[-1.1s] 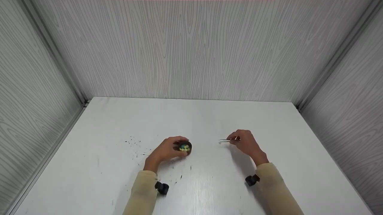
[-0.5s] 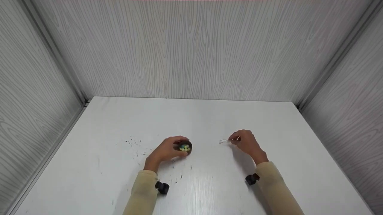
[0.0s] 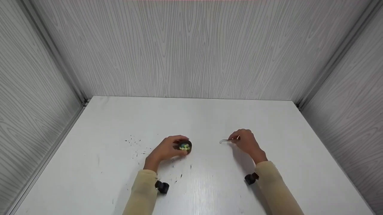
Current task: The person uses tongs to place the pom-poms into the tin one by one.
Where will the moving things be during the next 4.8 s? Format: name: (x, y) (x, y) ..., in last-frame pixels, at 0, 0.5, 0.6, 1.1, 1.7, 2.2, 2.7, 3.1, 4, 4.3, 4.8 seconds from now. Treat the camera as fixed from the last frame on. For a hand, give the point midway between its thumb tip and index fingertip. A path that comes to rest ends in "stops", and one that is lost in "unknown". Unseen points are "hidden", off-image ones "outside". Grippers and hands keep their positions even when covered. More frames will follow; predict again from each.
metal tweezers: (230, 140) (230, 140) (230, 139) (230, 140) (227, 139) (221, 139) (215, 139) (209, 140) (201, 142) stops
tiny pale pom-pom: (220, 142) (220, 142) (220, 142) (220, 142) (217, 142) (211, 141) (204, 142) (198, 143) (190, 145) (189, 145) hidden
right hand: (228, 137) (228, 137) (228, 137) (229, 137) (225, 137) (219, 136) (212, 136) (207, 137) (200, 138) stops

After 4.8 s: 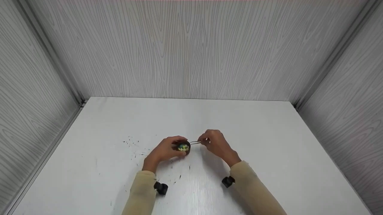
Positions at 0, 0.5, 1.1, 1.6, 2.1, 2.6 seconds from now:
metal tweezers: (199, 142) (209, 140) (234, 135) (245, 137) (249, 136) (251, 135)
right hand: (198, 139) (206, 137) (232, 132) (243, 134) (247, 133) (250, 132)

